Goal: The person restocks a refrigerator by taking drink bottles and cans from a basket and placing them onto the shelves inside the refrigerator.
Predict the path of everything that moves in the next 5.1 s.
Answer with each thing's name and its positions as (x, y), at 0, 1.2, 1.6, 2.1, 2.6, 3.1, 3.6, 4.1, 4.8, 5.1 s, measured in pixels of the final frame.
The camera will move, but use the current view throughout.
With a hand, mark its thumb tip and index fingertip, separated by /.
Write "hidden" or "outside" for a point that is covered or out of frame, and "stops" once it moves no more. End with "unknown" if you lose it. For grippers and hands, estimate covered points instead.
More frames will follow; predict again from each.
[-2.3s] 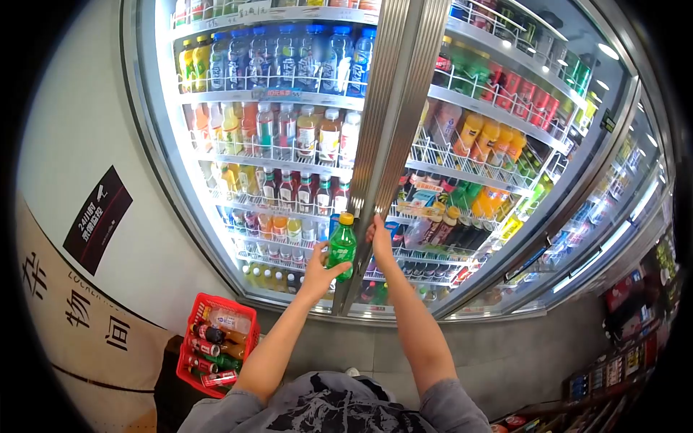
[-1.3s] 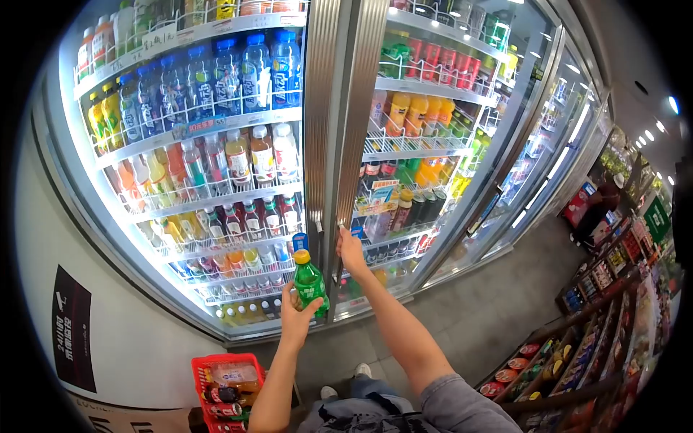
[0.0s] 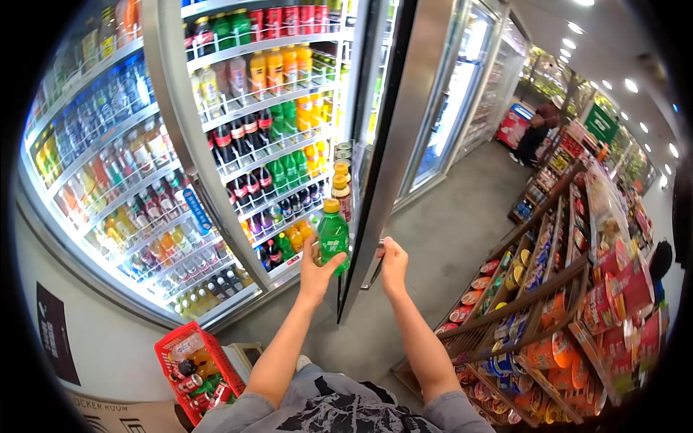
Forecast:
green soda bottle with yellow cap: (332, 237) (273, 100) (252, 40) (248, 20) (244, 27) stops
glass refrigerator door: (381, 162) (428, 59) stops
left hand: (342, 253)/(320, 232) (265, 102)/(256, 92) (247, 44)/(239, 35) (244, 20)/(234, 15) (244, 26)/(236, 27) (244, 36)/(237, 25) (278, 83)/(263, 64) (281, 161)/(256, 141) (190, 275)/(163, 276) (162, 300)/(140, 303)
right hand: (387, 237)/(380, 252) (276, 101)/(281, 92) (255, 43)/(261, 31) (248, 24)/(255, 10) (246, 27)/(255, 17) (257, 31)/(262, 19) (281, 83)/(286, 75) (286, 136)/(281, 134) (185, 245)/(181, 252) (169, 273)/(168, 278)

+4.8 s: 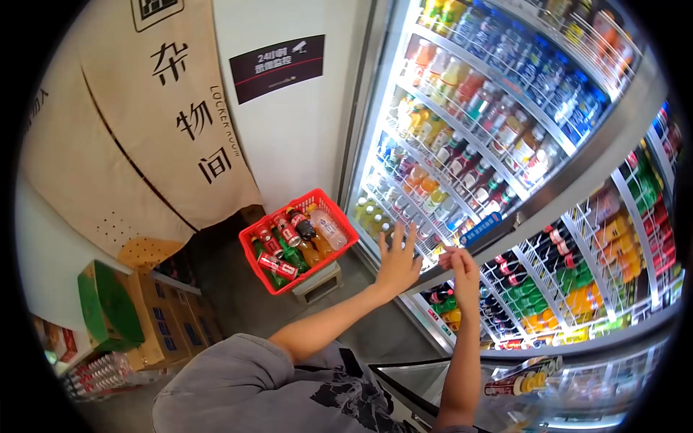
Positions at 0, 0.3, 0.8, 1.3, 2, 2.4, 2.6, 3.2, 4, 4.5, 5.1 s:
glass refrigerator door: (547, 395) (547, 395) (547, 395) (547, 395) (547, 395) (547, 395) (547, 395) (547, 395) (547, 395) (547, 395) (621, 256)
red cola can: (277, 266) (277, 266) (277, 266) (277, 266) (275, 265) (273, 261) (268, 253) (271, 228) (397, 220) (474, 254) (477, 244)
left hand: (419, 259)/(410, 225) (381, 224)/(369, 194) (300, 188)/(298, 179) (242, 233)/(241, 230) (261, 264)/(254, 254) (260, 259)/(254, 253) (255, 250)/(247, 246) (262, 230)/(264, 225) (401, 234)/(397, 212) (476, 273)/(479, 246) (477, 257)/(481, 231)
right hand: (455, 255)/(445, 249) (416, 235)/(409, 231) (343, 182)/(337, 182) (278, 199)/(273, 202) (281, 275)/(283, 258) (279, 270)/(281, 253) (271, 263)/(276, 246) (272, 242)/(278, 230) (395, 238)/(408, 216) (478, 275)/(488, 255) (515, 235)/(508, 247)

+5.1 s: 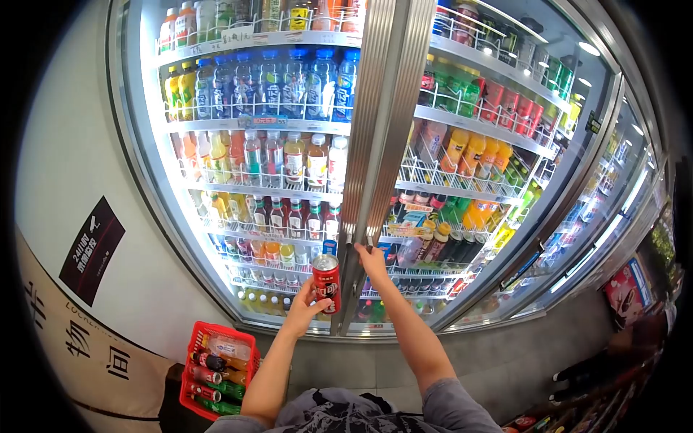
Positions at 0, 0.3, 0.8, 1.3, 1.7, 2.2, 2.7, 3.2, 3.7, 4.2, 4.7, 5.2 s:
glass refrigerator door: (466, 189) (466, 195) (476, 196) (488, 221) (488, 269) (562, 308) (627, 269) stops
red cola can: (327, 285) (324, 295) (316, 307) (352, 341) (408, 393) (488, 419) (511, 392) (509, 266) (530, 171) (541, 113) (530, 107) (520, 112)
left hand: (330, 303)/(319, 275) (326, 312)/(318, 285) (315, 325)/(312, 298) (353, 363)/(347, 328) (403, 414)/(404, 381) outside/(491, 407) (506, 403)/(510, 383) (509, 279)/(508, 256) (529, 181)/(523, 160) (536, 124)/(535, 102) (525, 114)/(522, 98) (520, 120)/(508, 110)
right hand: (357, 245)/(359, 258) (358, 244)/(359, 256) (361, 257)/(362, 267) (386, 320)/(384, 335) (448, 388)/(434, 399) (532, 425)/(521, 426) (514, 410)/(523, 395) (512, 280)/(518, 266) (536, 182)/(539, 175) (542, 127)/(551, 120) (529, 114)/(537, 110) (522, 117)/(529, 115)

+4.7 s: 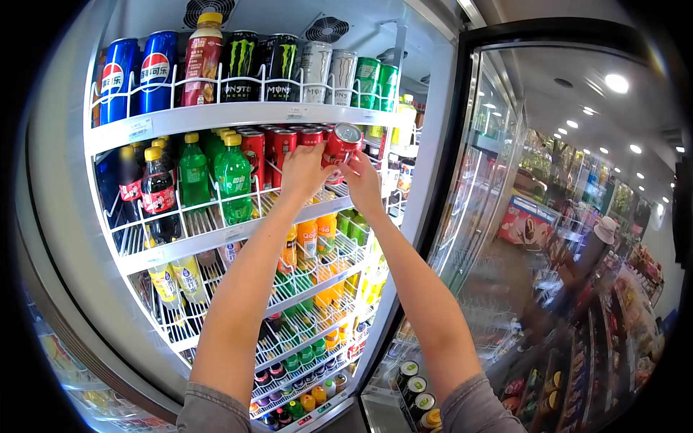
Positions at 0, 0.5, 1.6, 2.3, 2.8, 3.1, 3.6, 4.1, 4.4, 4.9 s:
red cola can: (340, 149) (328, 160) (336, 165) (336, 165) (336, 165) (336, 165) hidden hidden hidden hidden
left hand: (334, 167)/(324, 143) (330, 175)/(309, 167) (394, 298)/(378, 264) outside unknown
right hand: (341, 164)/(354, 149) (332, 169)/(342, 160) (412, 296)/(423, 272) outside/(454, 429) outside unknown

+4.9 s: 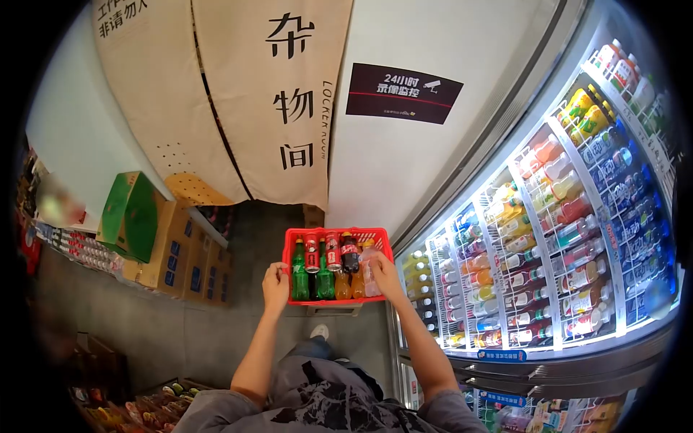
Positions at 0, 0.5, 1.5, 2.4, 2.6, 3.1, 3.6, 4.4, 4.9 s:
glass refrigerator door: (541, 414) (541, 414) (541, 414) (541, 414) (541, 414) (541, 414) (541, 414) outside outside
red cola can: (334, 252) (334, 252) (332, 263) (348, 245) (371, 249) (443, 307) (484, 375) (499, 368) (472, 371)
left hand: (282, 275)/(284, 268) (310, 264)/(312, 259) (336, 274)/(328, 272) (343, 260)/(338, 248) (361, 267)/(360, 252) (434, 331)/(438, 306) (470, 400)/(485, 375) (486, 389)/(502, 366) (458, 390)/(477, 369)
right hand: (373, 261)/(367, 259) (346, 257)/(347, 251) (332, 264)/(341, 267) (347, 252)/(349, 245) (368, 260)/(371, 251) (439, 328)/(454, 312) (494, 401)/(505, 390) (524, 380)/(511, 387) (514, 388)/(504, 390)

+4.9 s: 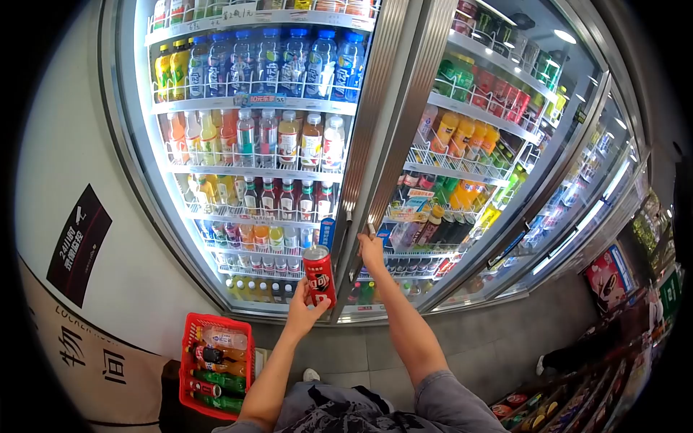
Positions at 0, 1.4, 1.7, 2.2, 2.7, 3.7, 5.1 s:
glass refrigerator door: (460, 184) (570, 306) (593, 298) stops
red cola can: (319, 278) (516, 373) (529, 375) (513, 315) (487, 197) (539, 125) (525, 105)
left hand: (328, 299)/(313, 276) (500, 386)/(497, 357) (511, 389)/(512, 361) (495, 328)/(495, 308) (474, 208)/(471, 195) (526, 135)/(531, 117) (521, 113)/(526, 101)
right hand: (359, 233)/(358, 243) (524, 397)/(519, 392) (546, 399)/(554, 401) (506, 325)/(511, 311) (490, 210)/(492, 202) (530, 132)/(542, 129) (521, 111)/(529, 106)

